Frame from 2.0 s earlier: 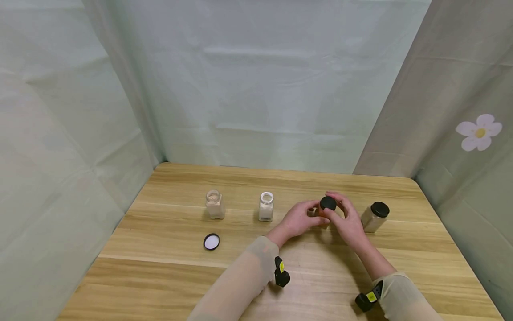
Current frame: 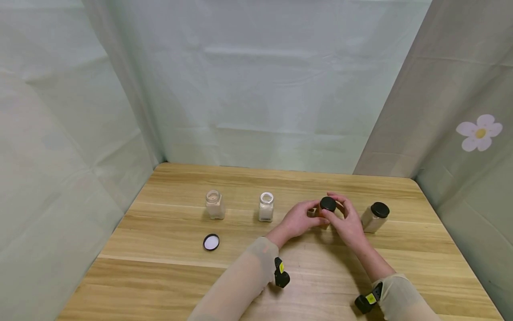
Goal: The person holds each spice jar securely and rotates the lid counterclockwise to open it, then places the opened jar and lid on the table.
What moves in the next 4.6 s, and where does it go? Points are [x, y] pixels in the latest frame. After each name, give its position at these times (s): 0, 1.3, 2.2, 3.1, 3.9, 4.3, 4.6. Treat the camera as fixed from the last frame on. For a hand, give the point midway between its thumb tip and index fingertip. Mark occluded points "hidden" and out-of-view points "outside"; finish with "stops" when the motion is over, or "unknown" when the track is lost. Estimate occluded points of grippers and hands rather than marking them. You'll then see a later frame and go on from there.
black jar lid: [328, 204] [328, 204] [328, 204] [328, 204] [332, 200] [340, 202] [344, 202]
right hand: [318, 204] [318, 203] [319, 204] [319, 203] [323, 199] [331, 202] [334, 202]

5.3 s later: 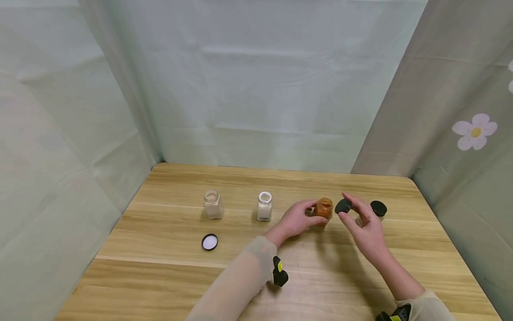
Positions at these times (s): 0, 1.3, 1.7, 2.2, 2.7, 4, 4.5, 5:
black jar lid: [343, 207] [322, 247] [320, 254] [319, 258] stops
left hand: [318, 211] [317, 211] [317, 211] [317, 211] [317, 210] [351, 189] [374, 211] [359, 213]
right hand: [334, 205] [311, 249] [307, 257] [306, 261] [305, 260] [381, 208] [389, 194] [371, 200]

